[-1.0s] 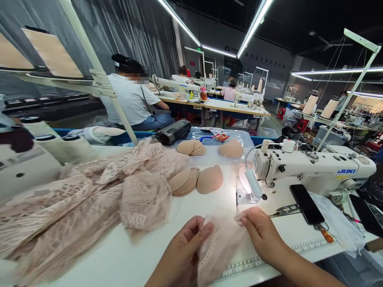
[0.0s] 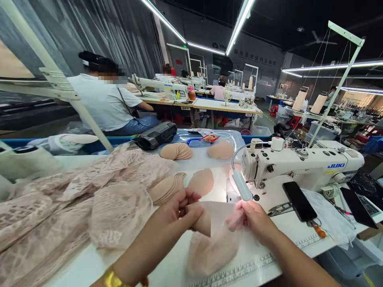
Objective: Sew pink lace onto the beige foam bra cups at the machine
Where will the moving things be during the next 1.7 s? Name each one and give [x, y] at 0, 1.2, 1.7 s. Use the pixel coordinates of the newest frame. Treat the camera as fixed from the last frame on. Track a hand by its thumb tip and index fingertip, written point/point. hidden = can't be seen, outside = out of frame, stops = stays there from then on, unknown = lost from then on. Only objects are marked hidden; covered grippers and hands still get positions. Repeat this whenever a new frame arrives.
pink lace cup piece: [214, 243] [211, 208] [209, 208]
left hand: [206, 204]/[198, 198] [225, 211]/[229, 221] [230, 212]/[236, 217]
right hand: [243, 198]/[232, 213] [249, 209]/[244, 215] [253, 210]/[248, 215]

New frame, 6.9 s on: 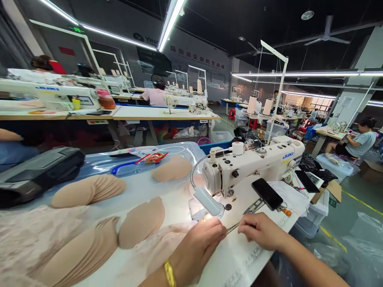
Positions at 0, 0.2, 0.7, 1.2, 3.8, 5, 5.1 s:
metal tweezers: [254, 207] [246, 212] [228, 223] [233, 201] hidden hidden hidden
left hand: [221, 231]/[223, 244] [217, 224]/[214, 237] [212, 223]/[209, 235] [204, 216]/[200, 224] [207, 215]/[211, 221] [193, 212]/[200, 218] [193, 212]/[200, 218]
right hand: [241, 230]/[241, 235] [252, 210]/[249, 212] [229, 226]/[233, 226] [232, 203]/[232, 202] [207, 210]/[212, 214] [220, 215]/[221, 214] [222, 216]/[223, 214]

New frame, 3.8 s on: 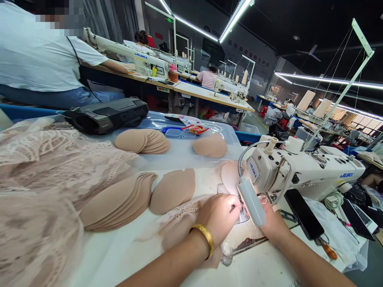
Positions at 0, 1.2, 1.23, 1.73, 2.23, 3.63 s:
pink lace cup piece: [183, 227] [183, 227] [183, 227] [183, 227] [197, 231] [198, 217]
left hand: [233, 206]/[236, 215] [223, 198]/[227, 208] [223, 198]/[227, 208] [224, 213]/[229, 208] [184, 247]/[210, 235] [230, 228]/[226, 242]
right hand: [239, 203]/[240, 209] [248, 214]/[249, 213] [250, 216]/[250, 213] [273, 237]/[268, 230] [260, 249]/[247, 246] [250, 233]/[241, 236]

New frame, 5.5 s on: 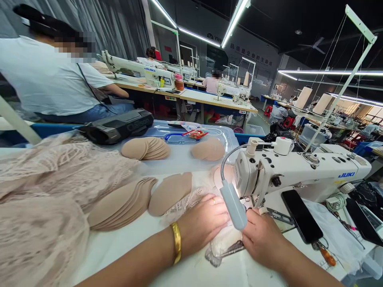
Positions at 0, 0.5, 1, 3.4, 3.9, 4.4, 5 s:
pink lace cup piece: [206, 214] [191, 204] [191, 272] outside [238, 268] [245, 265] [246, 269]
beige foam bra pad: hidden hidden outside hidden [233, 257] [241, 248] [241, 251]
left hand: [224, 221]/[228, 227] [217, 206]/[222, 216] outside/[198, 285] unknown
right hand: [249, 232]/[245, 237] [246, 229]/[245, 238] outside/[217, 275] outside/[229, 272] [249, 231]/[244, 242] [250, 225]/[240, 231] [251, 224]/[241, 230]

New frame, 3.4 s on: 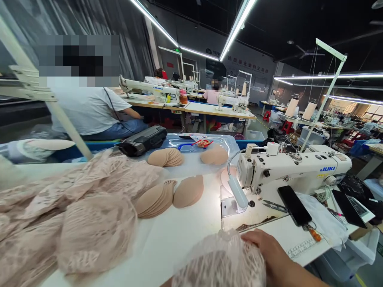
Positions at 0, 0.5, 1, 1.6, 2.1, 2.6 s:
pink lace cup piece: [220, 261] [243, 247] [248, 244] [249, 246] [241, 238] [239, 233]
beige foam bra pad: hidden [239, 238] [244, 232] [245, 234] [238, 222] hidden
right hand: [241, 268]/[235, 241] [251, 218]/[246, 226] [251, 214]/[243, 219] [252, 214]/[244, 218] [253, 213]/[243, 218] [255, 216]/[252, 222]

